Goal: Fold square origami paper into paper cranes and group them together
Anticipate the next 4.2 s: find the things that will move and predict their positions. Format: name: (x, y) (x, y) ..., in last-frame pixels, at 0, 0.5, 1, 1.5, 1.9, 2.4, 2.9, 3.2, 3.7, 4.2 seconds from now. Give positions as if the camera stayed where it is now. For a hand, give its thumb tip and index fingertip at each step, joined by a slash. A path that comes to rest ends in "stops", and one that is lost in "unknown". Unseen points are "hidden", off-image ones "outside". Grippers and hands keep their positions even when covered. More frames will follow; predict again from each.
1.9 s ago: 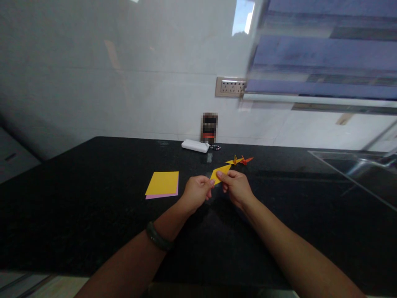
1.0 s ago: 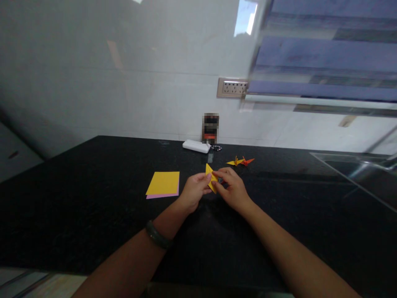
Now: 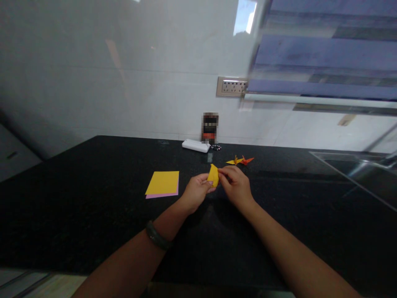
right hand: (222, 174)/(217, 172) (221, 176)/(217, 174) (222, 175)/(221, 176) (218, 179)/(217, 173) (220, 174)/(220, 174) (218, 179)/(218, 178) (216, 182)/(215, 181) (216, 179)/(213, 180) (215, 186)/(207, 179) (213, 190)/(207, 186)

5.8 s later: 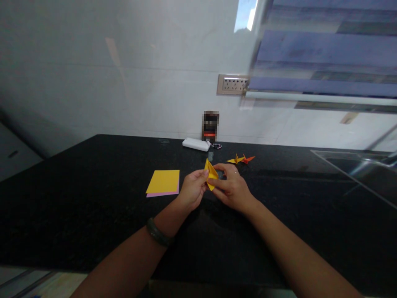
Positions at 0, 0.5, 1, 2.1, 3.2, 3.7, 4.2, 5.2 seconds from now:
left hand: (211, 172)/(213, 172) (208, 170)/(208, 172) (218, 178)/(218, 177) (215, 175)/(214, 178) (209, 172)/(206, 173) (215, 178)/(215, 174) stops
right hand: (214, 187)/(207, 182) (214, 178)/(217, 176) (218, 176)/(224, 185) (216, 175)/(216, 181) (213, 179)/(216, 181) (219, 176)/(220, 174) (222, 173)/(219, 172) (216, 175)/(217, 176)

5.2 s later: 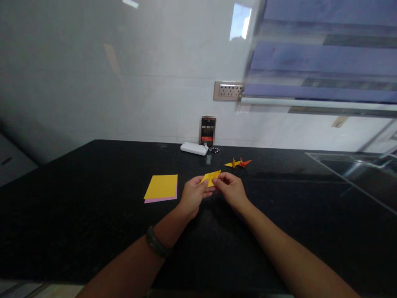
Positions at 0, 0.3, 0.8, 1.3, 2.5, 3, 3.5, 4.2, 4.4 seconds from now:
left hand: (210, 180)/(211, 178) (213, 180)/(214, 178) (212, 179)/(212, 178) (216, 181)/(216, 180) (215, 179)/(215, 179) (216, 179)/(214, 179) (216, 182)/(215, 187) (209, 176)/(207, 183) (203, 171)/(201, 180)
right hand: (213, 180)/(214, 180) (217, 174)/(217, 180) (221, 170)/(219, 177) (214, 178)/(217, 180) (217, 175)/(219, 180) (215, 176)/(218, 181) (218, 173)/(219, 184) (216, 176)/(217, 184) (211, 181)/(216, 188)

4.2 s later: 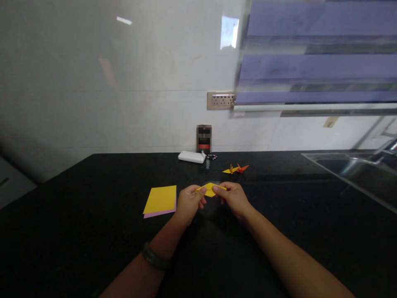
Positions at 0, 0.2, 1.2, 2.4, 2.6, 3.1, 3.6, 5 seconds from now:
partly folded yellow origami paper: (210, 190) (207, 191) (204, 189) (207, 193) (206, 193) (203, 191) (202, 192) (204, 196)
right hand: (213, 187)/(215, 194) (209, 192)/(214, 199) (206, 197)/(211, 202) (211, 192)/(214, 194) (212, 193)/(214, 196) (211, 195)/(207, 196) (210, 198)/(206, 198) (208, 195)/(210, 200)

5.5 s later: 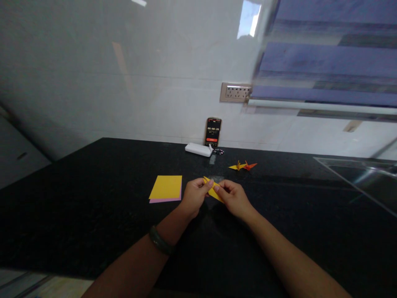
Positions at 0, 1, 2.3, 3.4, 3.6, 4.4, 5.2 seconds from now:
partly folded yellow origami paper: (213, 190) (211, 184) (217, 180) (214, 180) stops
left hand: (214, 181)/(213, 188) (213, 179)/(213, 183) (218, 186)/(216, 181) (216, 183)/(214, 186) stops
right hand: (214, 187)/(216, 193) (214, 192)/(213, 191) (219, 186)/(216, 188) (217, 187)/(214, 192) (224, 180)/(222, 180) (217, 183)/(218, 189) (214, 189)/(218, 193)

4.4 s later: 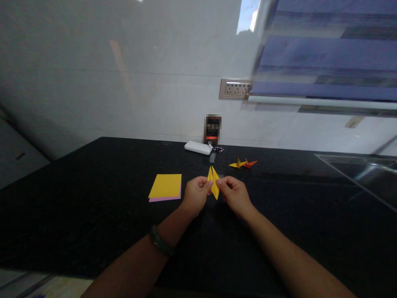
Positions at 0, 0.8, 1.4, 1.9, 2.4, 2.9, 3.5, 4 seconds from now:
left hand: (216, 181)/(213, 184) (214, 179)/(213, 183) (206, 172)/(211, 179) (215, 179)/(219, 178) (215, 181)/(217, 179) (218, 184)/(218, 182) (211, 178)/(213, 180) (214, 179)/(214, 180)
right hand: (218, 181)/(218, 187) (214, 187)/(218, 191) (216, 184)/(215, 188) (216, 188)/(213, 176) (221, 180)/(219, 177) (220, 183)/(218, 187) (217, 189)/(209, 181) (219, 188)/(212, 182)

